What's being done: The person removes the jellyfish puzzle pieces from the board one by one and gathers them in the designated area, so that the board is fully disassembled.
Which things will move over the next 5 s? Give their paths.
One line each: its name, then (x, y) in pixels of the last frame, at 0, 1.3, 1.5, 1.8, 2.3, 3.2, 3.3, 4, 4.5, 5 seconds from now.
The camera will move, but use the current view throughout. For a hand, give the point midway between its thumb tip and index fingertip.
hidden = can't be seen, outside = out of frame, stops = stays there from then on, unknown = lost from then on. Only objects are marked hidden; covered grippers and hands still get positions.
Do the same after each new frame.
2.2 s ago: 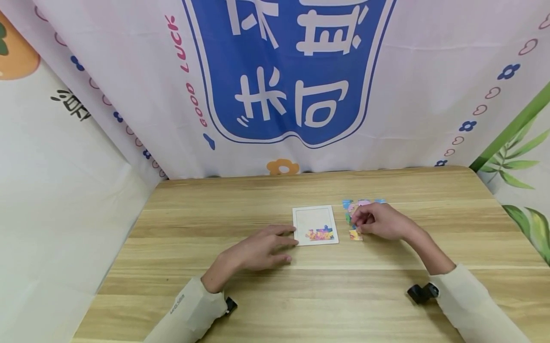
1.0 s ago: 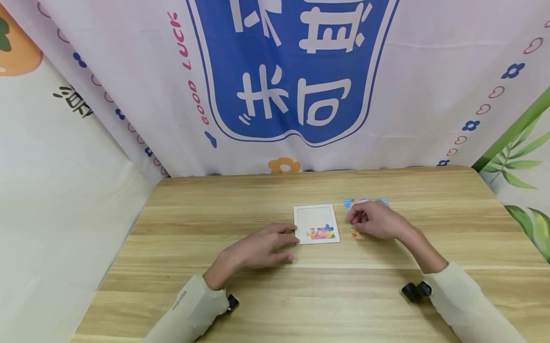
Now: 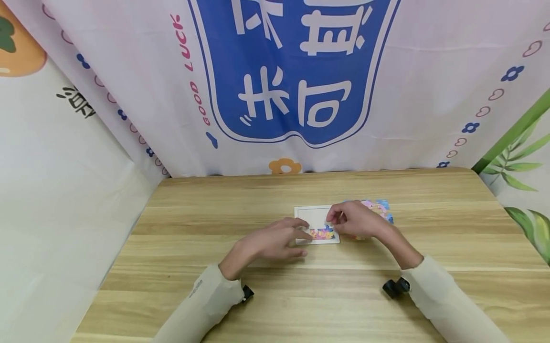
pink and orange puzzle piece: (317, 234) (316, 233) (316, 233) (316, 233) (316, 233) (320, 232) (321, 232) (334, 231) (348, 229) (360, 231)
right hand: (324, 226) (311, 231) (310, 232) (312, 233) (312, 232) (313, 227) (315, 227) (329, 226) (340, 225) (353, 225)

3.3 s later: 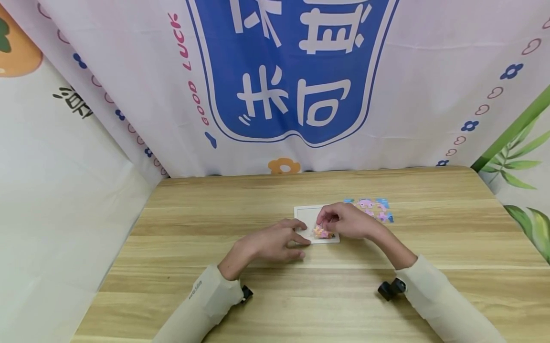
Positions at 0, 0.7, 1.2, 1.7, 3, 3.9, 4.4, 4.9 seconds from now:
pink and orange puzzle piece: (321, 232) (334, 231) (348, 229) (360, 230) (374, 230) stops
right hand: (315, 227) (329, 226) (340, 224) (353, 224) (366, 225) stops

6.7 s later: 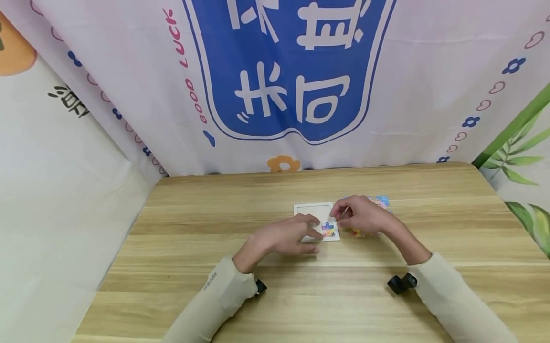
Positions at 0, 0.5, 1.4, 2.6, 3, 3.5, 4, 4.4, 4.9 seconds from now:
purple and yellow corner puzzle piece: (328, 230) (328, 230) (329, 229) (339, 227) (347, 227) (360, 226) (374, 226) (386, 227) (394, 228)
right hand: (328, 222) (322, 228) (322, 230) (331, 222) (338, 222) (353, 222) (367, 221) (377, 221) (384, 222)

